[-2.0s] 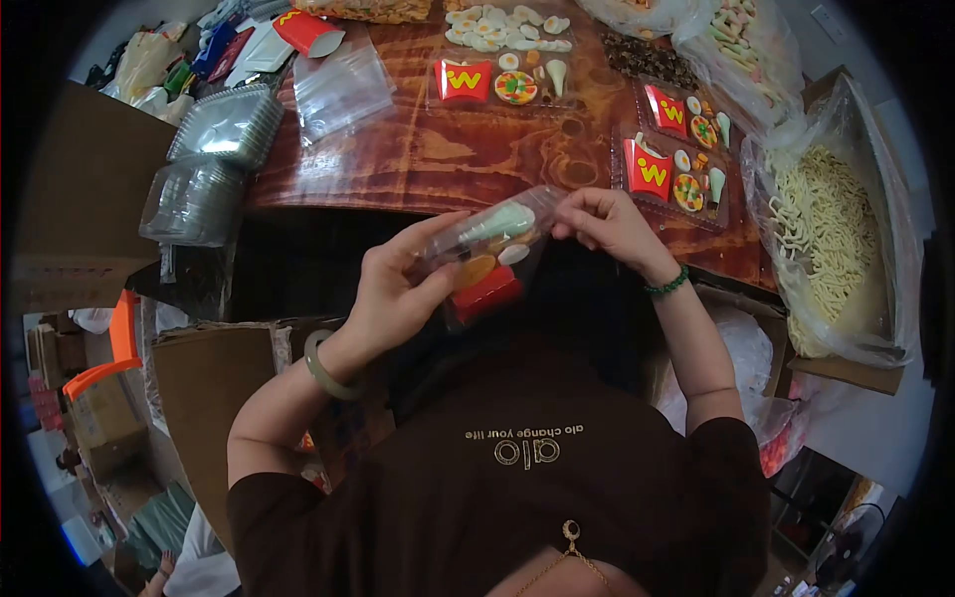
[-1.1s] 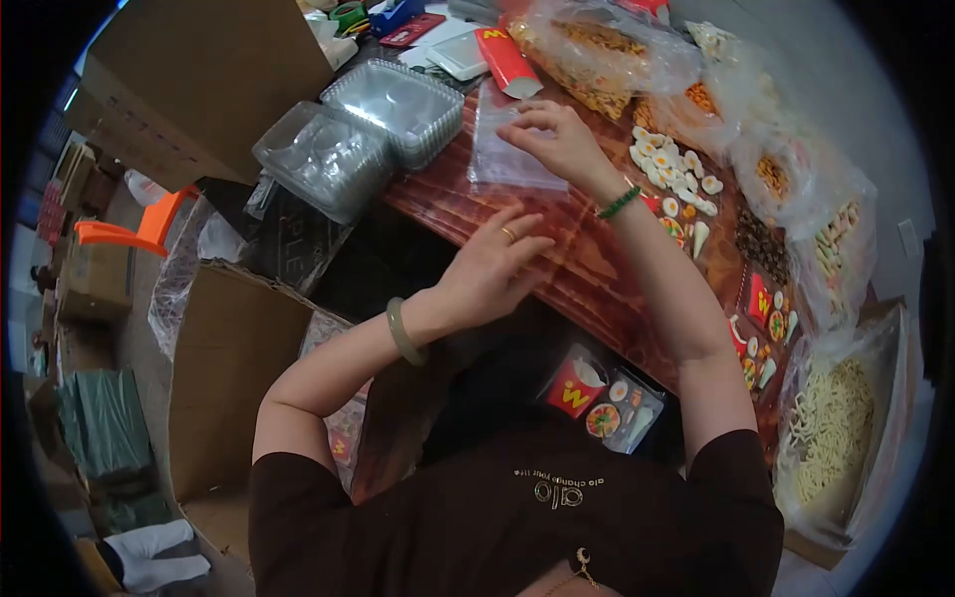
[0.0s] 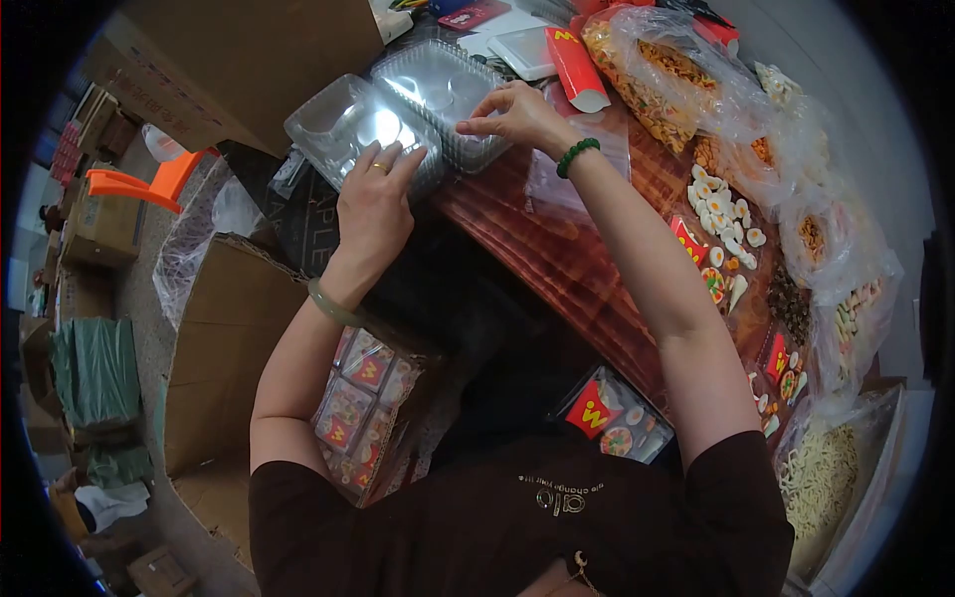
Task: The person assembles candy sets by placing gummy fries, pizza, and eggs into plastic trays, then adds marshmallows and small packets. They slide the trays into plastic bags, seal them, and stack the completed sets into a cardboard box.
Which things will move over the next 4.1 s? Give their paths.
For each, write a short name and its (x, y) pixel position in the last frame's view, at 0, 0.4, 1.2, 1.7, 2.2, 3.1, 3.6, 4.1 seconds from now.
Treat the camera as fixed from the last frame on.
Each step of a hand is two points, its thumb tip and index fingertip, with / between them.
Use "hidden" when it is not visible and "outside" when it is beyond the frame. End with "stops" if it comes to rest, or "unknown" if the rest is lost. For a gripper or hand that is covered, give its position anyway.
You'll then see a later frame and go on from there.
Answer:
filled candy tray: (709, 266) (709, 266) (709, 266) (709, 266) (709, 266) (709, 266) (697, 294) (694, 297)
clear plastic tray lid: hidden hidden (438, 98) (438, 96) (446, 87) (721, 269) (697, 291) (694, 294)
left hand: (396, 182)/(420, 150) (397, 186)/(421, 151) (399, 188)/(423, 153) (401, 189)/(424, 152) (434, 163)/(445, 129) (724, 250)/(718, 251) (573, 213)/(578, 189) (621, 221)/(608, 199)
right hand: (459, 135)/(474, 121) (464, 134)/(482, 122) (448, 127)/(475, 125) (458, 132)/(475, 124) (466, 119)/(472, 114) (711, 326)/(742, 246) (684, 342)/(706, 266) (677, 334)/(707, 273)

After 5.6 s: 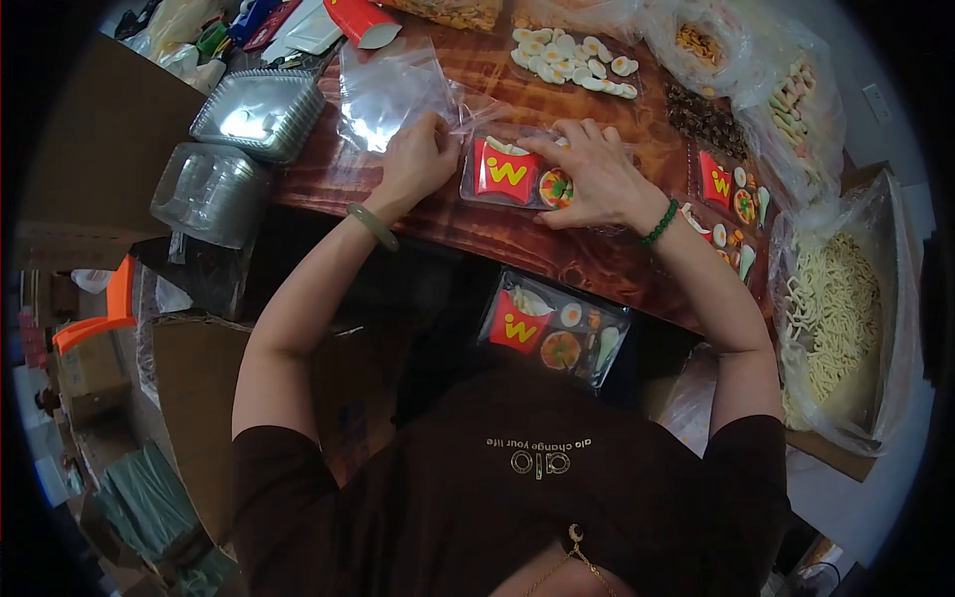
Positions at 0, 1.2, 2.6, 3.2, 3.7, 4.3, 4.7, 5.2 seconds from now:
filled candy tray: (534, 176) (526, 171) (563, 331) (557, 310) (549, 300) (546, 317) (548, 309) (572, 334)
clear plastic tray lid: (534, 173) (526, 169) (562, 326) (556, 308) (548, 299) (545, 315) (547, 308) (571, 333)
clear plastic bag: (410, 113) (420, 117) (564, 309) (559, 301) (551, 292) (547, 313) (549, 310) (572, 334)
left hand: (457, 141)/(439, 122) (465, 156)/(468, 142) (533, 212)/(543, 195) (538, 207)/(550, 206) (521, 224)/(525, 210) (490, 229)/(498, 196) (534, 303)/(542, 258) (544, 398)/(577, 371)
right hand: (550, 213)/(529, 141) (542, 212)/(514, 129) (621, 217)/(615, 223) (548, 203)/(540, 193) (768, 143)/(751, 134) (606, 271)/(615, 279) (668, 254)/(644, 242) (595, 362)/(578, 317)

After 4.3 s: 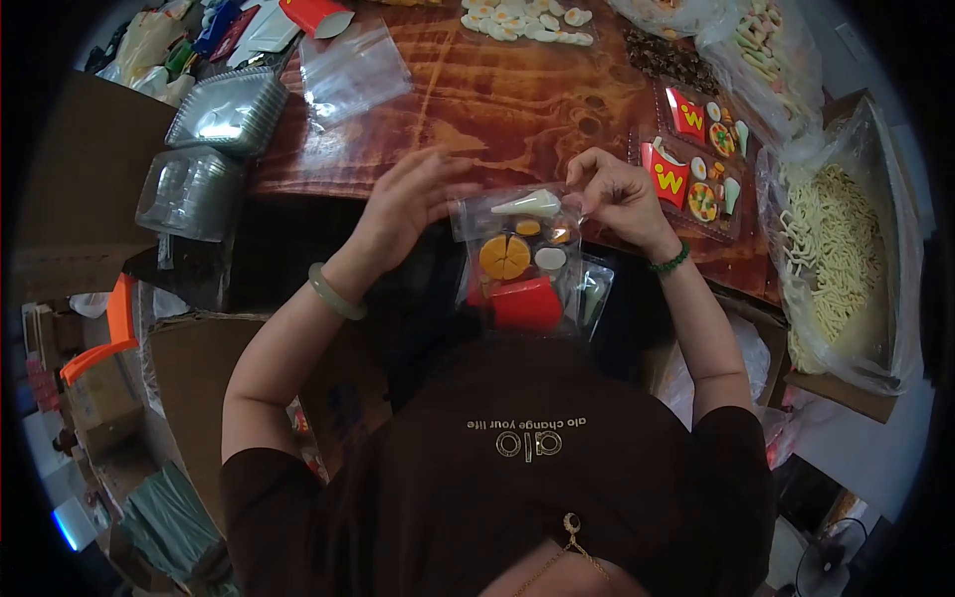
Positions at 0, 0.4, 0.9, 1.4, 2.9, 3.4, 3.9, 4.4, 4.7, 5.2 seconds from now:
filled candy tray: (522, 266) (519, 253) (553, 281) (528, 288) stops
filled candy tray: (689, 185) (689, 185) (689, 185) (689, 185) (689, 185) (689, 185) (681, 186) (609, 169) (609, 170) (595, 163)
clear plastic tray lid: (522, 266) (519, 253) (553, 281) (528, 288) stops
clear plastic tray lid: hidden hidden hidden hidden outside (688, 165) (682, 183) (608, 165) (609, 167) (594, 160)
clear plastic bag: (522, 261) (519, 253) (553, 281) (528, 288) stops
clear plastic bag: hidden hidden hidden hidden hidden (376, 62) (376, 62) (358, 55) (378, 58) (370, 69)
left hand: (443, 174)/(452, 146) (489, 235)/(493, 190) (521, 343)/(551, 308) (278, 160)/(257, 130) (315, 36)/(346, 9) (665, 136)/(671, 135) (419, 78)/(407, 51) (361, 78)/(356, 75) (409, 92)/(380, 73) (406, 112)/(396, 68)
right hand: (575, 207)/(585, 213) (630, 171)/(608, 169) (577, 304)/(553, 260) (247, 106)/(241, 99) outside (696, 231)/(704, 124) (688, 242)/(687, 153) (626, 210)/(619, 130) (623, 221)/(617, 140) (602, 216)/(592, 126)

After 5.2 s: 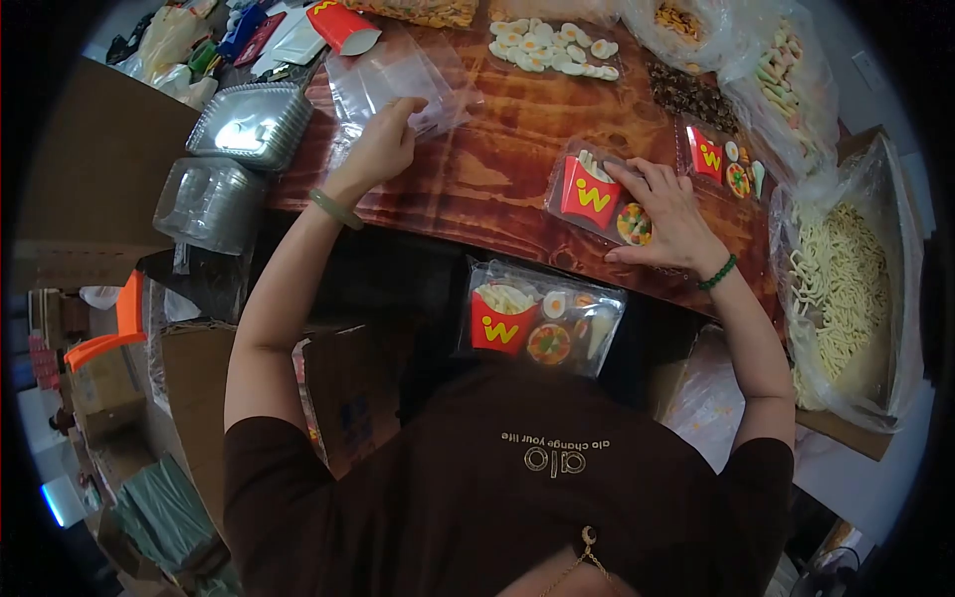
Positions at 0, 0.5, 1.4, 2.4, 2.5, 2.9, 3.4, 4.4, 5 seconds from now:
filled candy tray: (615, 204) (595, 210) (571, 189) (523, 159) (610, 240) (545, 305) (560, 312) (546, 297) (541, 307)
clear plastic tray lid: (615, 201) (595, 207) (571, 186) (523, 159) (610, 240) (545, 307) (559, 313) (547, 298) (542, 307)
clear plastic bag: (400, 99) (414, 108) (472, 124) (529, 170) (604, 263) (544, 299) (558, 306) (552, 277) (548, 288)
left hand: (431, 140)/(423, 94) (450, 133)/(443, 111) (522, 171)/(524, 159) (623, 233)/(638, 223) (642, 202)/(663, 203) (478, 204)/(490, 199) (510, 209)/(525, 198) (488, 192)/(505, 181) (508, 195)/(524, 179)
right hand: (619, 257)/(614, 167) (608, 254)/(590, 169) (580, 229)/(568, 143) (627, 201)/(640, 157) (667, 227)/(679, 198) (592, 189)/(599, 205) (515, 192)/(509, 179) (745, 139)/(742, 149) (640, 235)/(617, 228)

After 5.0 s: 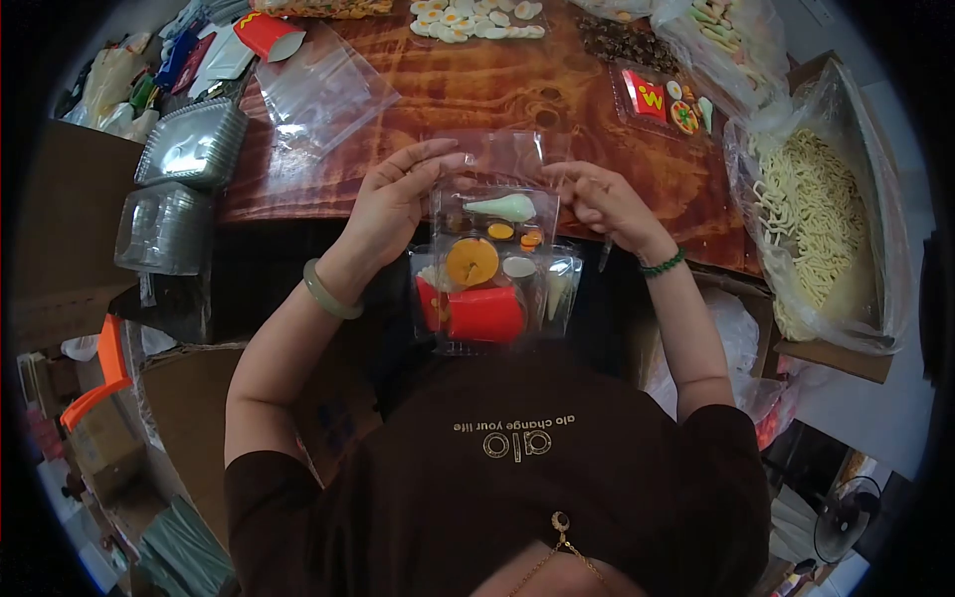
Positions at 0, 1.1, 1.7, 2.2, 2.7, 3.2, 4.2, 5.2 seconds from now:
filled candy tray: (489, 269) (520, 278) (484, 308) (481, 299) stops
filled candy tray: (666, 103) (666, 103) (666, 103) (666, 103) (666, 103) (666, 103) (664, 105) (642, 117)
clear plastic tray lid: (489, 269) (520, 278) (484, 308) (481, 299) stops
clear plastic tray lid: hidden hidden (192, 144) (192, 144) (190, 148) (168, 96) (658, 103) (643, 119)
clear plastic bag: (489, 246) (520, 278) (484, 308) (481, 299) stops
left hand: (436, 161)/(451, 144) (463, 340)/(480, 289) (443, 302)/(407, 248) (195, 213)/(159, 198) (183, 214)/(159, 200) (125, 154)/(64, 187) (484, 96)/(472, 62) (329, 91)/(338, 78)
right hand: (582, 180)/(557, 178) (614, 207)/(586, 215) (382, 202)/(361, 151) (186, 175)/(203, 150) (186, 169)/(198, 156) (204, 87)/(193, 84) (680, 143)/(665, 74) (648, 167)/(652, 86)

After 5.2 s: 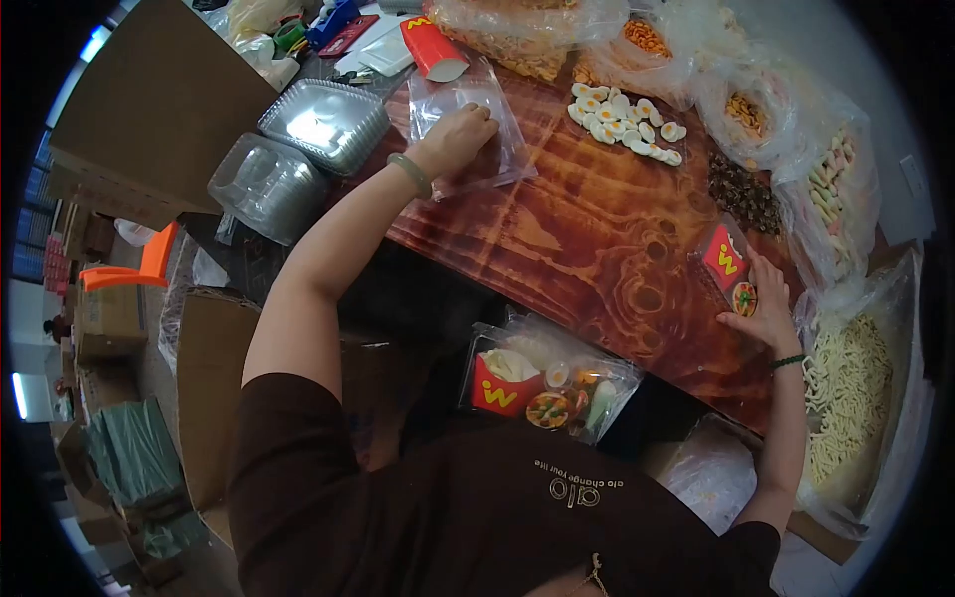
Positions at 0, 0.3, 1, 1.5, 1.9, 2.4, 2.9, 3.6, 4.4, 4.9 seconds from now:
filled candy tray: (734, 275) (733, 274) (732, 272) (729, 271) (729, 271) (716, 280) (708, 280) (699, 273) (699, 272) (666, 288)
clear plastic tray lid: (734, 275) (733, 273) (733, 272) (730, 272) (730, 272) (716, 280) (707, 276) (699, 269) (698, 268) (665, 282)
clear plastic bag: hidden hidden (463, 129) (463, 129) (463, 129) (463, 129) (474, 122) (464, 129) (475, 127) (499, 146)
red paper fry cartons: (433, 48) (433, 48) (433, 48) (430, 49) (414, 38) stops
left hand: (477, 138)/(489, 129) (463, 115)/(481, 105) (283, 128)/(296, 120) (448, 98)/(455, 86) (396, 53)/(386, 51) (474, 178)/(471, 155) (489, 163)/(482, 159) (491, 159)/(475, 137) (519, 164)/(485, 128) (533, 200)/(521, 186)
right hand: (722, 320)/(753, 248) (723, 317)/(753, 247) (721, 314)/(751, 244) (720, 316)/(750, 244) (718, 316)/(748, 244) (702, 322)/(734, 250) (696, 323)/(724, 259) (686, 315)/(714, 247) (685, 314)/(718, 247) (660, 331)/(678, 253)

